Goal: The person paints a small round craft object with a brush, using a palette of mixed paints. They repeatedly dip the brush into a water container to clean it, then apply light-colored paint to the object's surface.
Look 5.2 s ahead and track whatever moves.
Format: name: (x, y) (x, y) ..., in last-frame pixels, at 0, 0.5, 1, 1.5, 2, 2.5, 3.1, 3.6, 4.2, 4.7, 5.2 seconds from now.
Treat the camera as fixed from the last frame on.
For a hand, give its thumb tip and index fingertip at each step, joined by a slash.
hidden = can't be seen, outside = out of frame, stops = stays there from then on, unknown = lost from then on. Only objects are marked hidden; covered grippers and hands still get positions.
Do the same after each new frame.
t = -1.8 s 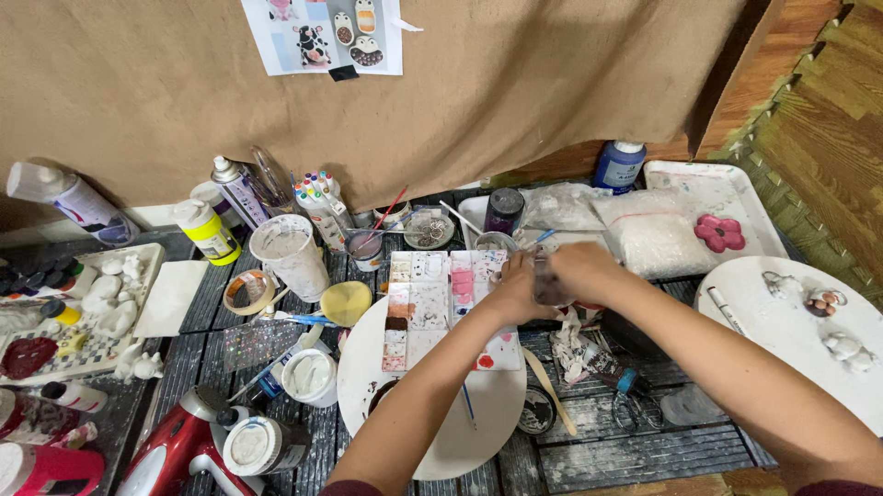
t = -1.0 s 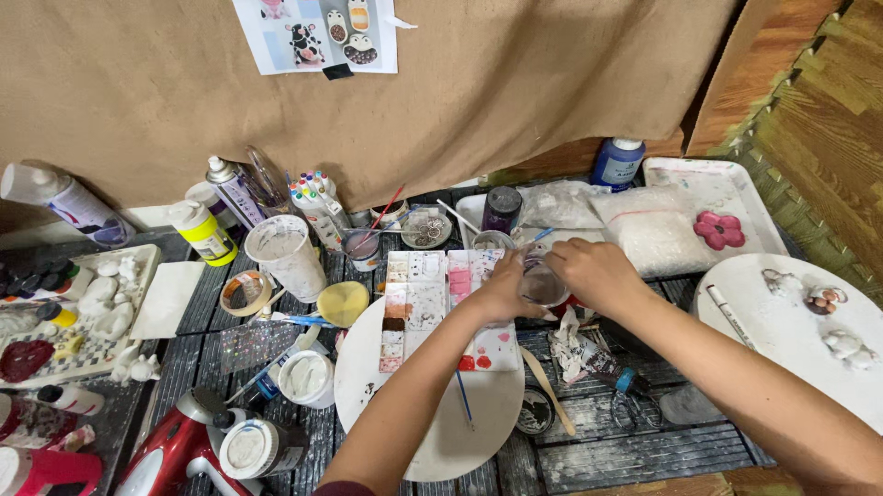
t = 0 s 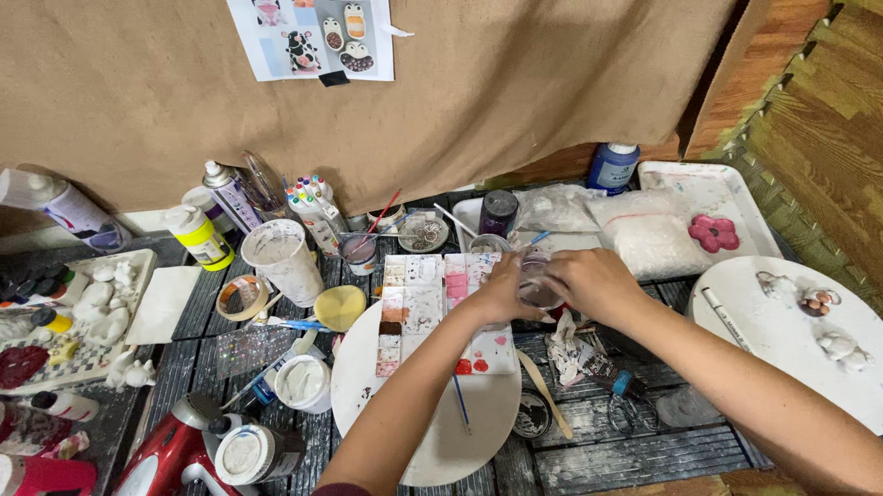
paintbrush with dark blue-purple handle: hidden hidden hidden hidden hidden (616, 262) (638, 272) (649, 277) (630, 334) (615, 380) (615, 382)
left hand: (542, 322)/(524, 246) (545, 322)/(525, 246) (546, 317)/(522, 248) (548, 314)/(523, 246) (550, 309)/(521, 240) (551, 309)/(523, 243) (551, 307)/(522, 244) (551, 301)/(520, 233) (553, 375)/(560, 360) (565, 427)/(562, 387) (564, 433)/(559, 394)
right hand: (545, 281)/(554, 278) (546, 280)/(549, 274) (573, 259)/(572, 259) (564, 258)/(577, 262) (562, 258)/(585, 257) (624, 269)/(632, 261) (659, 278)/(661, 270) (689, 283)/(680, 270) (647, 376)/(623, 361) (647, 411)/(623, 385) (640, 406)/(623, 388)

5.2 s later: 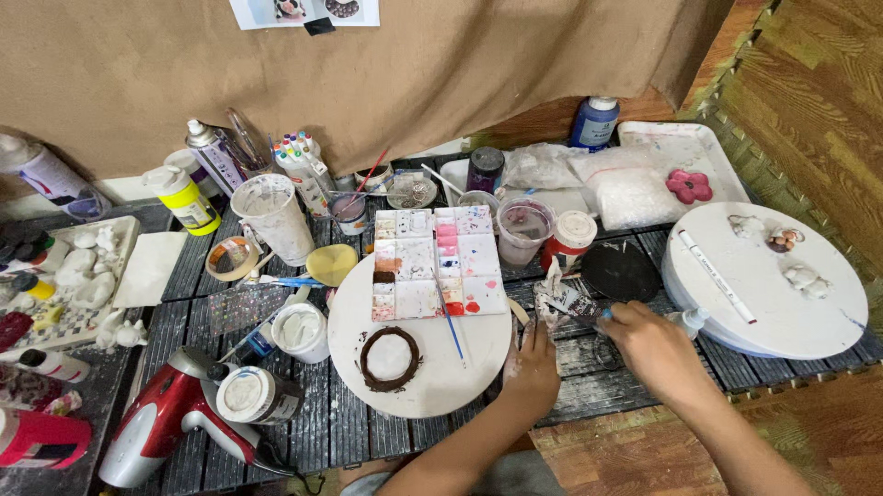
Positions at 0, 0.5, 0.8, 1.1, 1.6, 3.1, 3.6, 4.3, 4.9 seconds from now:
round craft piece with brown rim and white center: (389, 358) (389, 358) (389, 358) (389, 358) (382, 358) (312, 292) (344, 309) (331, 283) (332, 286)
paintbrush with dark blue-purple handle: (596, 318) (626, 313) (639, 324) (628, 322) (579, 317) (506, 298) (474, 299) (414, 256) (411, 247)
left hand: (549, 373)/(544, 338) (556, 390)/(562, 349) (456, 407)/(461, 366) (379, 407)/(330, 355) (400, 390)/(336, 331) (272, 352)/(289, 265) (277, 318)/(331, 268) (289, 283)/(316, 258) (290, 284)/(318, 258)
right hand: (620, 338)/(603, 324) (647, 331)/(639, 315) (667, 349)/(661, 344) (651, 338)/(643, 341) (605, 321)/(594, 316) (524, 310)/(517, 303) (496, 309)/(489, 304) (413, 263)/(412, 255) (409, 254)/(412, 248)

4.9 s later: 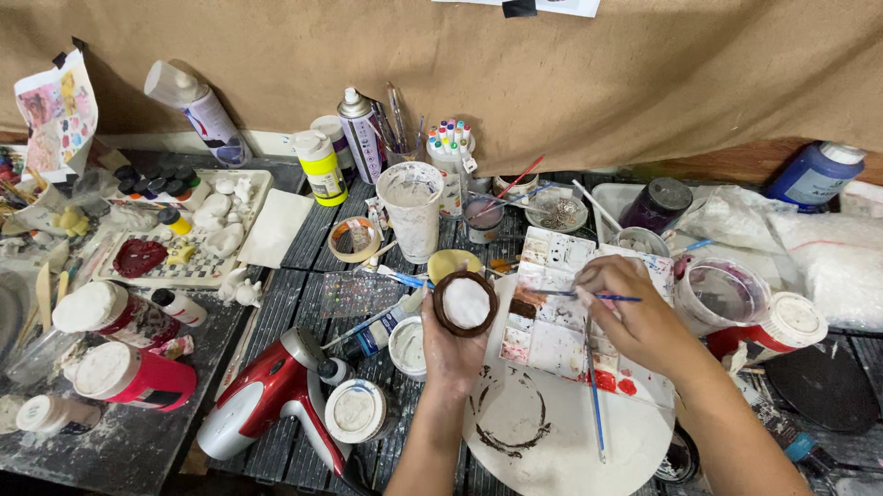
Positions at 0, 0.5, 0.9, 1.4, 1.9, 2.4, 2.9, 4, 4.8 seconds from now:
round craft piece with brown rim and white center: (465, 303) (465, 304) (467, 303) (468, 303) (468, 303) (468, 303) (468, 303) (557, 267) (538, 271)
paintbrush with dark blue-purple handle: (585, 295) (605, 294) (599, 291) (592, 294) (594, 297) (595, 297) (600, 288) (660, 335) (619, 337)
left hand: (426, 292)/(460, 270) (425, 293)/(461, 269) (426, 291)/(462, 267) (428, 292)/(463, 267) (428, 291)/(463, 266) (429, 290)/(463, 267) (427, 290)/(464, 266) (513, 227)/(580, 218) (493, 242)/(550, 219)
right hand: (581, 303)/(586, 296) (607, 298)/(608, 294) (605, 290)/(607, 291) (591, 297)/(592, 299) (590, 297)/(594, 298) (589, 297)/(594, 298) (610, 288)/(610, 293) (721, 375)/(704, 362) (660, 371)/(650, 357)

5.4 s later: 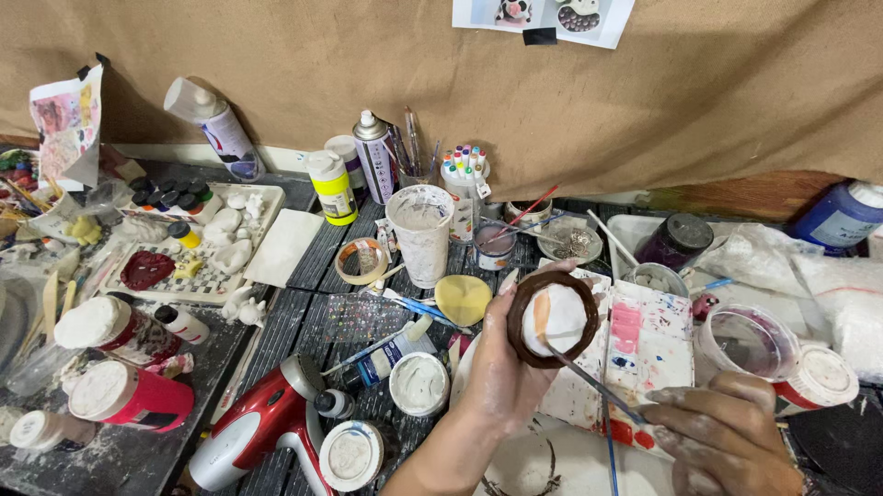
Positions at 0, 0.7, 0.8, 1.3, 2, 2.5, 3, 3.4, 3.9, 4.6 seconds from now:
round craft piece with brown rim and white center: (553, 318) (556, 323) (558, 325) (554, 323) (545, 317) (544, 313) (480, 290) (477, 288) (490, 282) (507, 287)
paintbrush with dark blue-purple handle: (636, 416) (723, 381) (717, 389) (739, 389) (652, 409) (670, 412) (674, 337) (617, 349) (610, 340) (727, 304)
left hand: (507, 284)/(569, 267) (513, 288)/(576, 273) (514, 287)/(579, 273) (507, 286)/(574, 273) (497, 279)/(561, 264) (496, 279)/(556, 262) (434, 268)/(486, 236) (426, 270)/(477, 236) (444, 261)/(490, 230) (459, 263)/(506, 237)
right hand: (656, 435)/(653, 416) (795, 388)/(739, 390) (769, 391)/(725, 385) (747, 393)/(713, 381) (668, 418)/(670, 418) (661, 400)/(669, 405) (665, 325)/(646, 321) (616, 343)/(608, 340) (612, 332)/(607, 335) (783, 290)/(756, 303)

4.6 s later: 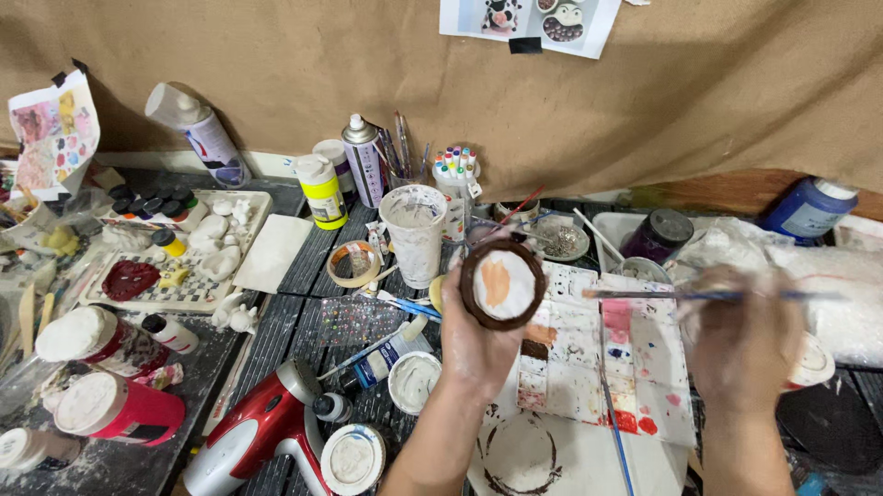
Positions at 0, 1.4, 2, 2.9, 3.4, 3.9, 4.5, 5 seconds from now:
round craft piece with brown rim and white center: (502, 284) (537, 306) (548, 315) (554, 387) (551, 405) (542, 404) (540, 405) (552, 414)
paintbrush with dark blue-purple handle: (711, 295) (638, 389) (717, 360) outside (648, 494) outside outside (687, 494)
left hand: (455, 261)/(501, 234) (493, 277)/(546, 256) (506, 284)/(564, 269) (501, 353)/(561, 329) (497, 374)/(554, 349) (493, 373)/(545, 348) (491, 375)/(545, 347) (501, 379)/(561, 359)
right hand: (762, 280)/(738, 293) (632, 393)/(652, 393) (749, 372)/(716, 355) outside outside outside outside outside

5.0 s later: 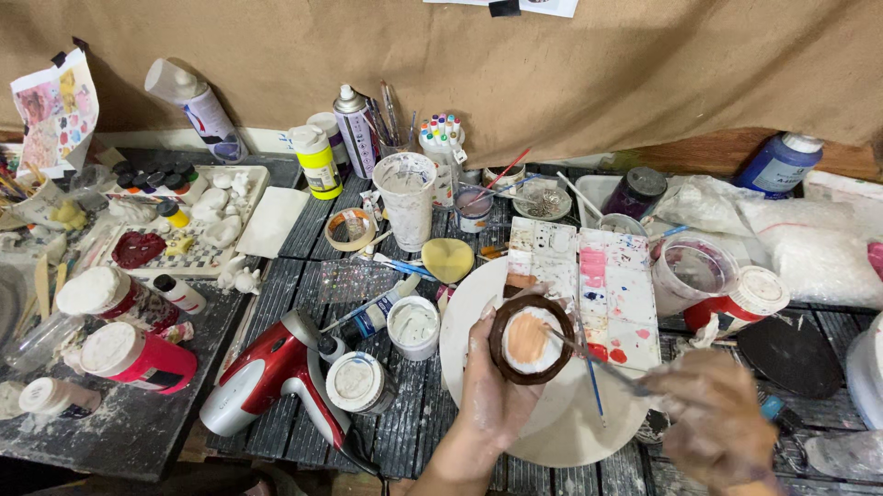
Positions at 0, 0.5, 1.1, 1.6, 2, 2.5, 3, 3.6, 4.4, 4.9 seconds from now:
paintbrush with dark blue-purple handle: (648, 394) (616, 421) (615, 425) (664, 396) (667, 380) (674, 396) (619, 419) (615, 430) (594, 428) (617, 417)
right hand: (674, 414)/(667, 404) (635, 435)/(630, 422) (633, 441)/(628, 427) (704, 410)/(691, 408) (677, 383)/(661, 370) (702, 399)/(688, 396) (617, 427)/(620, 421) (618, 430)/(616, 424) (608, 448)/(607, 424) (628, 423)/(635, 417)

